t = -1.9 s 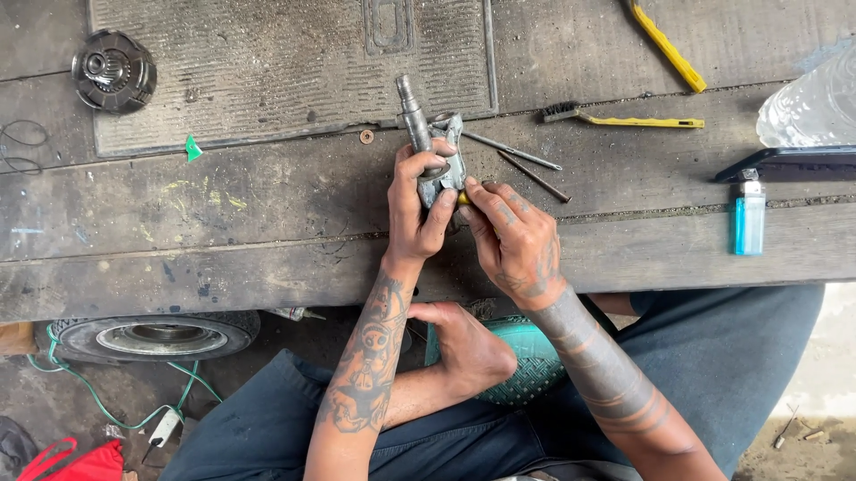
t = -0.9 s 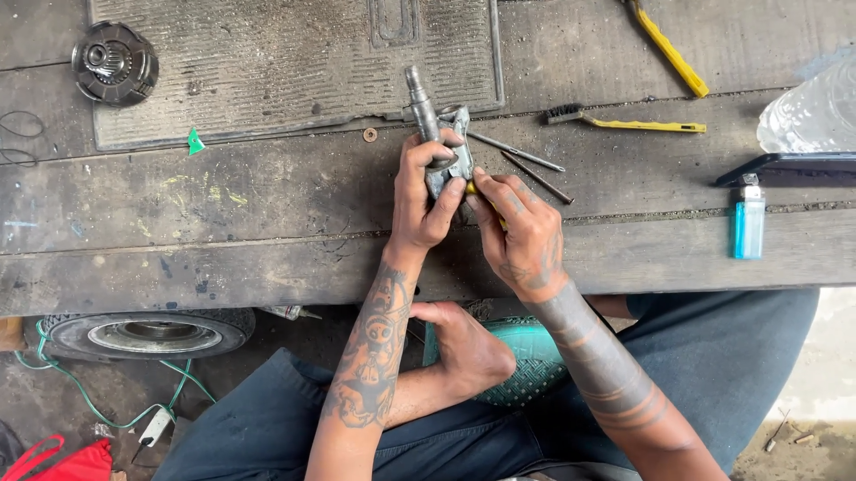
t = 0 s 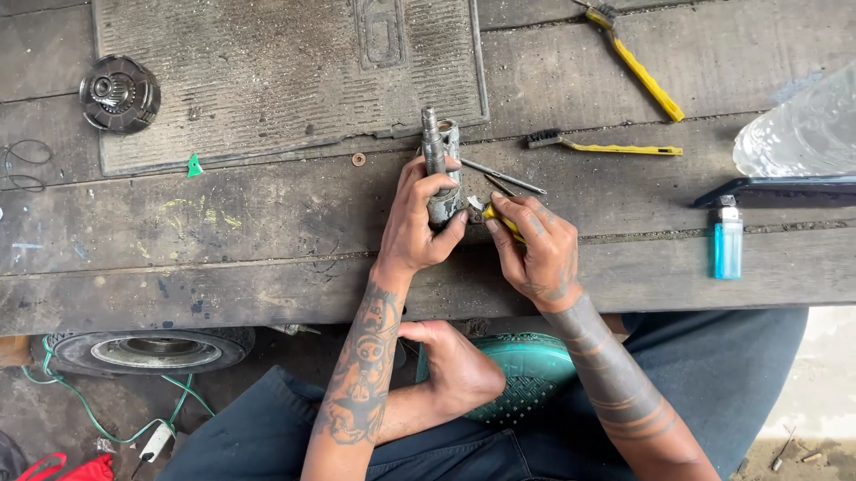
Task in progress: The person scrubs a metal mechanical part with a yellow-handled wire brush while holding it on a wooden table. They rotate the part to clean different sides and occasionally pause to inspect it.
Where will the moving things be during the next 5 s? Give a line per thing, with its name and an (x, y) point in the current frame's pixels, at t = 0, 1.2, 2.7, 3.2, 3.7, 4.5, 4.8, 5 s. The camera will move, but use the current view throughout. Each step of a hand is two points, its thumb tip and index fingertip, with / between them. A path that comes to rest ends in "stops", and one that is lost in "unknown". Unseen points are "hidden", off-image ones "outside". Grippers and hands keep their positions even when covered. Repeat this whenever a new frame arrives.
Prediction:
grey metal mechanical part with shaft: (441, 179) (438, 220) (414, 221) stops
small yellow-handled cleaning tool: (498, 218) (490, 253) (454, 263) (452, 268) (450, 267) (451, 265) (448, 259) (448, 266)
left hand: (468, 212)/(456, 185) (458, 260)/(457, 219) (445, 258)/(420, 234) (444, 265)/(419, 235) (445, 265)/(422, 233) (443, 267)/(422, 230) (436, 260)/(421, 231) (439, 267)/(421, 230)
right hand: (488, 216)/(491, 203) (485, 257)/(483, 236) (456, 268)/(450, 251) (454, 273)/(447, 257) (452, 271)/(448, 255) (454, 270)/(450, 254) (450, 263)/(447, 249) (451, 270)/(446, 257)

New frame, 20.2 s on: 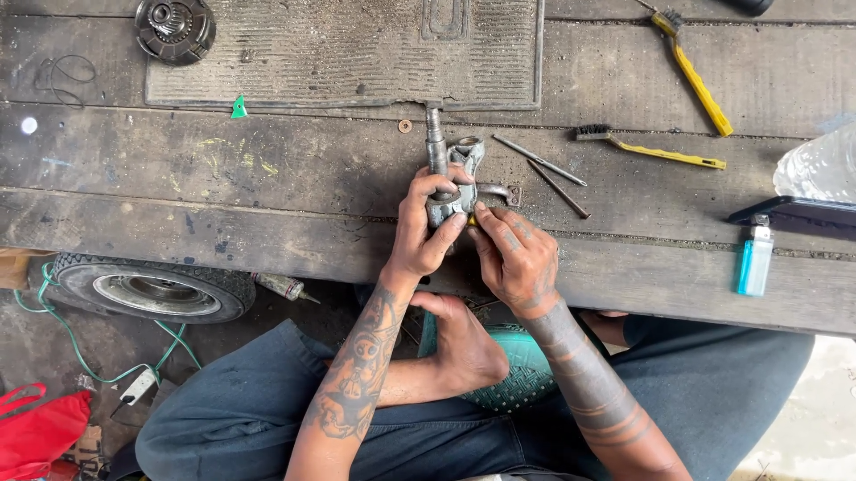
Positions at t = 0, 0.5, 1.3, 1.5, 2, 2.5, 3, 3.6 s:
small yellow-handled cleaning tool: (472, 219) (474, 224) (472, 220) (471, 216) (469, 223) (473, 233) (466, 231) (452, 225)
left hand: (463, 215)/(455, 192) (466, 220)/(458, 197) (463, 215)/(458, 195) (461, 212)/(460, 199) (460, 215)/(456, 195) (469, 229)/(460, 191) (462, 234)/(437, 177) (443, 221)/(437, 186)
right hand: (472, 224)/(475, 212) (472, 228)/(475, 216) (471, 227)/(474, 214) (470, 221)/(473, 208) (470, 229)/(473, 215) (474, 239)/(477, 227) (470, 237)/(468, 222) (452, 233)/(456, 210)

